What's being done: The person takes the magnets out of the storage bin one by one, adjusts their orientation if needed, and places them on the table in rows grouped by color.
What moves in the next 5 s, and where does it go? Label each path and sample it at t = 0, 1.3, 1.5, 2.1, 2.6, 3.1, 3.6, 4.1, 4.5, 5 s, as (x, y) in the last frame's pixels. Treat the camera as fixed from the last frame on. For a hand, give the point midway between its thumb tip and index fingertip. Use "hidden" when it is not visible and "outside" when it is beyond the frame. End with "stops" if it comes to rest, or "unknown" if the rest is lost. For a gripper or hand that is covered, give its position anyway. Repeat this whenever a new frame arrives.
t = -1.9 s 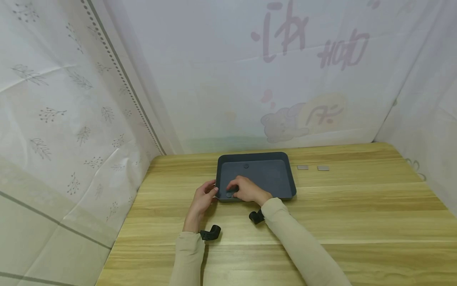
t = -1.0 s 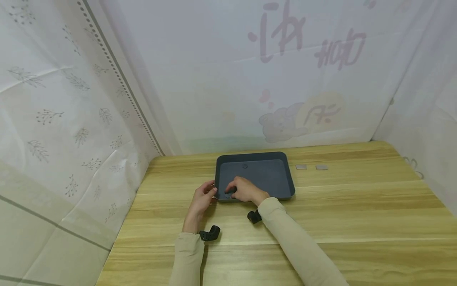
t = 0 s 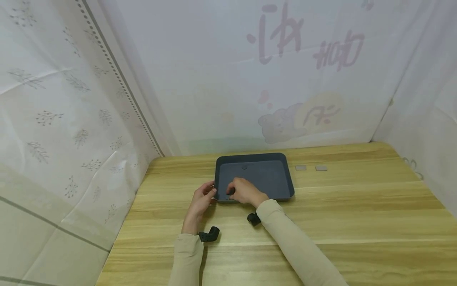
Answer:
dark round magnet: (229, 195) (234, 183) (239, 180) (259, 165) (278, 153) (289, 149) (297, 150) (301, 157) (301, 161) (301, 166)
right hand: (222, 199) (228, 184) (233, 182) (252, 165) (272, 154) (282, 151) (291, 151) (294, 158) (295, 163) (295, 167)

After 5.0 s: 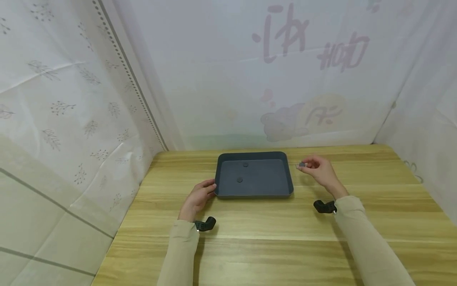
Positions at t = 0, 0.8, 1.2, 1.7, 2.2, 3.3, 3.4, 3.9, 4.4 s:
dark round magnet: (302, 164) (301, 168) (300, 171) (300, 174) stops
right hand: (296, 166) (296, 170) (296, 173) (295, 176) (294, 177) (294, 176) (294, 176) (294, 175) (275, 159)

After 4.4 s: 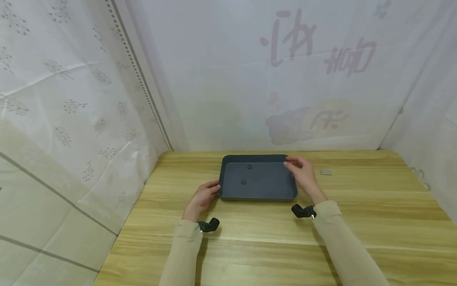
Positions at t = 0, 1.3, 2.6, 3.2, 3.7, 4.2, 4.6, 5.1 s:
right hand: (280, 161) (238, 183) (237, 185) (237, 185) (237, 186) (237, 187) (236, 186) (239, 183)

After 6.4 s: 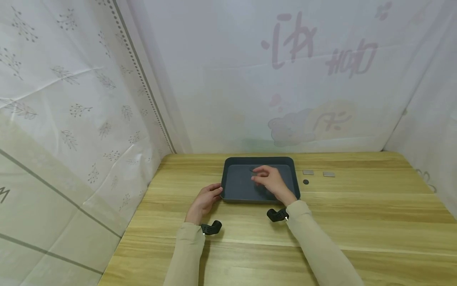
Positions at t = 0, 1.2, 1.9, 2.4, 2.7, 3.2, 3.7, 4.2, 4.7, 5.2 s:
dark round magnet: (254, 174) (266, 168) (281, 165) (292, 163) (302, 164) (312, 165) (318, 167) (321, 171) (321, 175) (319, 180)
right hand: (247, 175) (260, 169) (274, 166) (286, 164) (294, 165) (305, 166) (311, 169) (315, 172) (315, 176) (313, 180)

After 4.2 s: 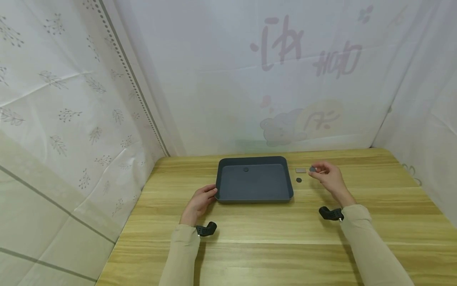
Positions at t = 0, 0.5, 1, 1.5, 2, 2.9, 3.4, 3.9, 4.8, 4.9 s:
dark round magnet: (312, 169) (313, 173) (311, 178) (310, 179) stops
right hand: (306, 170) (307, 174) (305, 178) (305, 180) (304, 181) (305, 182) (305, 182) (305, 182) (298, 171) (296, 167)

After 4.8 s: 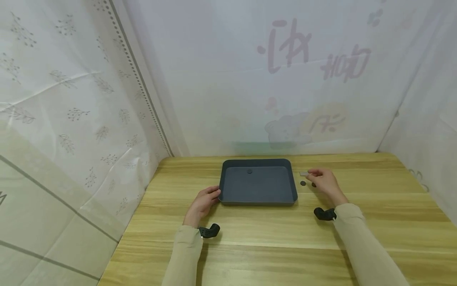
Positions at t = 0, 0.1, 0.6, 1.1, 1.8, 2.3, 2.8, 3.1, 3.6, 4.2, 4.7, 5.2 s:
dark round magnet: (249, 172) (249, 172) (249, 172) (249, 172) (249, 172) (249, 172) (249, 172) (251, 174) (253, 177) (254, 179) stops
right hand: (303, 174) (300, 170) (274, 165) (257, 170) (246, 175) (244, 175) (244, 175) (245, 179) (246, 180) (249, 181) stops

